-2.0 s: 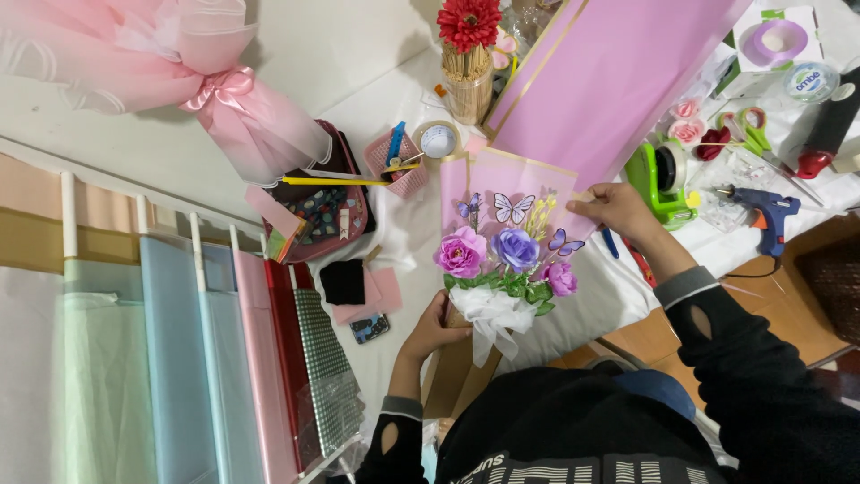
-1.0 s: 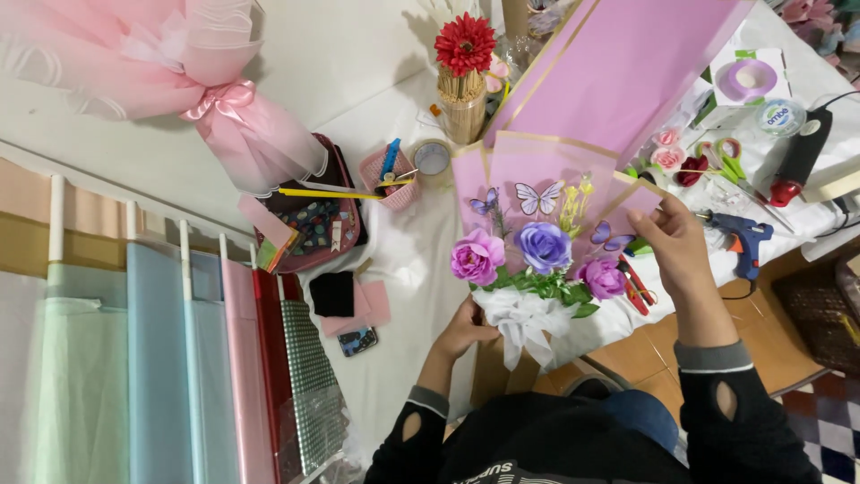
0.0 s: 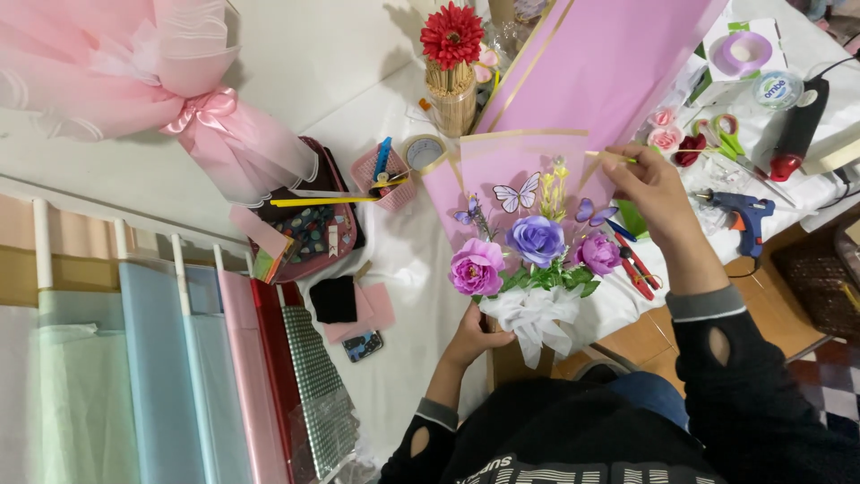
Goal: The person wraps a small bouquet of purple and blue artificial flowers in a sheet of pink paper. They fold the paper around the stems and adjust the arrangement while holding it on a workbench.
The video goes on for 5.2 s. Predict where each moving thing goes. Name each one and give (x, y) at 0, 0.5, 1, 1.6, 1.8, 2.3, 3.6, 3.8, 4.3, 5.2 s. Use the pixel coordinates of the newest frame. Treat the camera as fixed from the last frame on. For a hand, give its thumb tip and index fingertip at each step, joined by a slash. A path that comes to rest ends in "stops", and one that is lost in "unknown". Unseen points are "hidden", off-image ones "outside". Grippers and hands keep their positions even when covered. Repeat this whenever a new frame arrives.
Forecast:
purple and blue flower bouquet on cardboard base: (531, 276) (534, 274) (534, 273) (536, 272) (532, 271) (519, 269) (550, 264) (534, 253) (503, 224) (587, 246)
small pink gold-edged wrapping sheet: (598, 195) (601, 191) (601, 189) (607, 186) (599, 184) (580, 183) (629, 183) (640, 167) (584, 113) (567, 169)
left hand: (513, 343)/(499, 294) (515, 341)/(495, 287) (515, 337)/(494, 284) (515, 339)/(499, 289) (514, 338)/(498, 288) (507, 336)/(489, 288) (523, 327)/(509, 280) (522, 316)/(504, 268) (497, 269)/(483, 251) (597, 333)/(573, 290)
right hand: (602, 161)/(610, 151) (603, 174)/(624, 164) (601, 170)/(626, 163) (591, 182)/(609, 162) (586, 179)/(603, 160) (629, 156)/(622, 154) (558, 315)/(574, 280) (550, 320)/(570, 275) (532, 323)/(561, 257) (582, 287)/(578, 267)

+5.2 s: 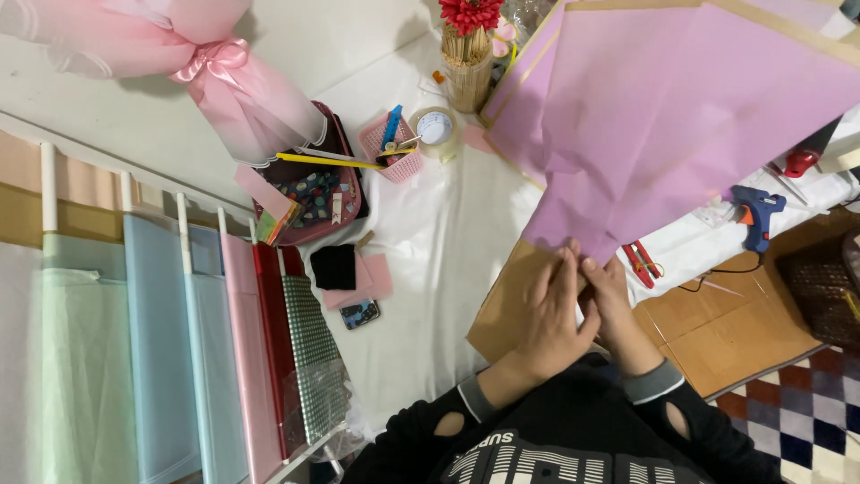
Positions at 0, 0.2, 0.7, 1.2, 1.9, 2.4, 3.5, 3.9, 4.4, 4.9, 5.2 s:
purple and blue flower bouquet on cardboard base: (591, 215) (599, 215) (595, 204) (578, 204) (532, 211) (544, 292) (504, 213) (526, 174) (551, 204) (563, 246) (562, 243)
small pink gold-edged wrapping sheet: (578, 134) (578, 134) (575, 121) (553, 115) (591, 142) (607, 267) (539, 156) (590, 103) (638, 108) (651, 160) (667, 163)
left hand: (594, 301)/(573, 253) (611, 308)/(607, 260) (554, 254)/(534, 214) (543, 242)/(520, 209) (509, 249)/(484, 235) (508, 329)/(491, 300) (504, 259)/(472, 236) (539, 249)/(499, 215) (530, 277)/(477, 232) (538, 301)/(529, 259) (529, 295)/(521, 253)
right hand: (583, 259)/(581, 241) (609, 251)/(600, 257) (597, 240)/(603, 212) (596, 239)/(595, 215) (661, 222)/(655, 216) (636, 227)/(646, 236) (592, 272)/(582, 249) (503, 262)/(544, 205) (555, 259)/(561, 253) (673, 235)/(646, 204) (664, 153)/(665, 141)

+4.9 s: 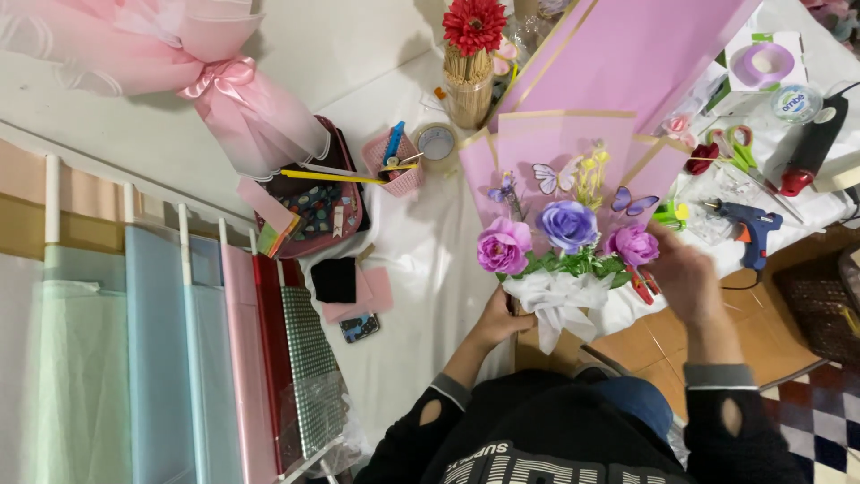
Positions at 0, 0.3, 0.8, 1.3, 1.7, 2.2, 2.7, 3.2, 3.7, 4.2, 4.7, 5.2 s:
purple and blue flower bouquet on cardboard base: (562, 263) (563, 260) (566, 262) (526, 231) (504, 216) (488, 230) (494, 224) (498, 239) (512, 232) stops
small pink gold-edged wrapping sheet: (648, 181) (664, 186) (657, 188) (606, 143) (602, 116) (584, 150) (591, 169) (603, 247) (611, 293) (588, 259) (565, 261) (540, 257)
left hand: (537, 319)/(528, 276) (528, 313)/(520, 270) (532, 318)/(522, 273) (508, 294)/(493, 252) (500, 278)/(489, 242) (473, 283)/(468, 256) (481, 274)/(476, 252) (496, 271)/(469, 257) (562, 273)/(603, 293) (571, 275)/(576, 281) (548, 259)/(549, 269) (513, 270)/(515, 285)
right hand: (670, 256)/(643, 225) (660, 177)/(661, 165) (647, 164)/(662, 153) (688, 187)/(645, 173) (586, 268)/(604, 241) (533, 265)/(536, 260) (550, 256)/(549, 257) (642, 273)/(646, 274) (602, 305)/(601, 301) (595, 314)/(591, 313) (637, 297)/(639, 297) (661, 228)/(670, 229)

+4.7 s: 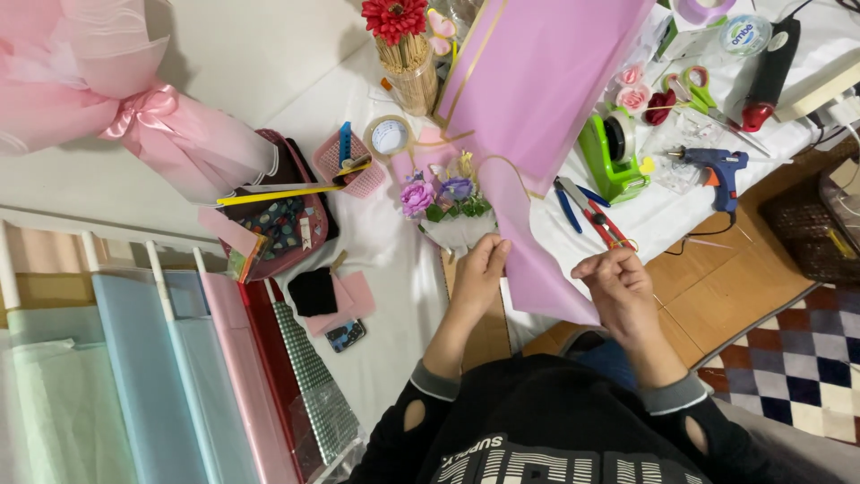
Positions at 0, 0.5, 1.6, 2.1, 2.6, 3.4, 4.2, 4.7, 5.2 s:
purple and blue flower bouquet on cardboard base: (453, 226) (453, 226) (453, 226) (452, 257) (429, 257) (450, 238) (469, 244) stops
small pink gold-edged wrapping sheet: (524, 245) (496, 247) (547, 249) (557, 240) (514, 200) (524, 191) (523, 185) stops
left hand: (506, 245)/(510, 255) (471, 264)/(476, 279) (456, 284)/(418, 272) (468, 312)/(446, 295) (475, 323)/(452, 303) (496, 303)/(475, 296) (495, 282)/(466, 276) (495, 287)/(473, 289) (499, 288)/(469, 285)
right hand: (600, 269)/(603, 269) (622, 191)/(631, 191) (568, 273)/(575, 261) (570, 270)/(581, 248) (499, 249)/(504, 239) (524, 267)/(528, 259) (526, 274)/(526, 271) (501, 292)/(522, 273) (506, 292)/(523, 284)

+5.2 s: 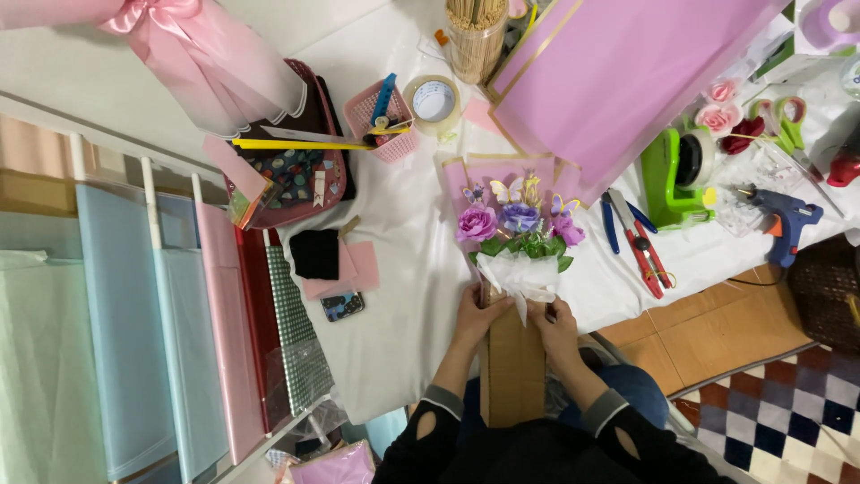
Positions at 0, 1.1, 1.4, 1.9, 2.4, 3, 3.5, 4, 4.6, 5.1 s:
left hand: (519, 298)/(484, 284) (520, 299)/(489, 288) (521, 299)/(489, 287) (523, 302)/(489, 284) (523, 302)/(487, 282) (526, 301)/(492, 283) (526, 297)/(493, 281) (512, 282)/(476, 269) (510, 280)/(474, 264) (507, 283)/(466, 265)
right hand: (523, 302)/(541, 296) (526, 297)/(549, 291) (529, 299)/(546, 290) (531, 301)/(545, 285) (529, 304)/(551, 285) (531, 304)/(550, 285) (532, 301)/(547, 287) (519, 289)/(536, 276) (513, 288)/(526, 281) (514, 287)/(529, 282)

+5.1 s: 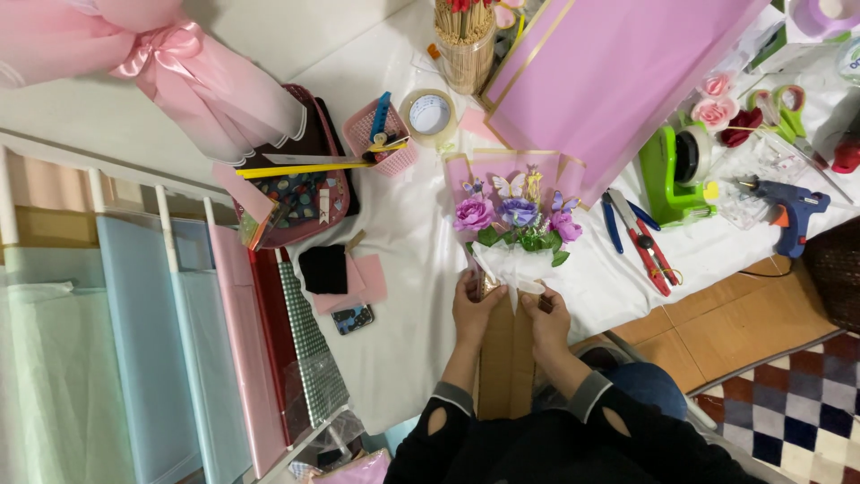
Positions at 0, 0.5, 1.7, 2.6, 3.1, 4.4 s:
left hand: (512, 288)/(471, 272) (510, 287)/(475, 274) (526, 299)/(480, 281) (538, 309)/(476, 277) (544, 294)/(476, 276) (536, 287)/(478, 271)
right hand: (519, 292)/(534, 285) (519, 292)/(536, 280) (520, 295)/(537, 281) (539, 278)/(538, 280) (600, 270)/(551, 274) (703, 232)/(685, 242)

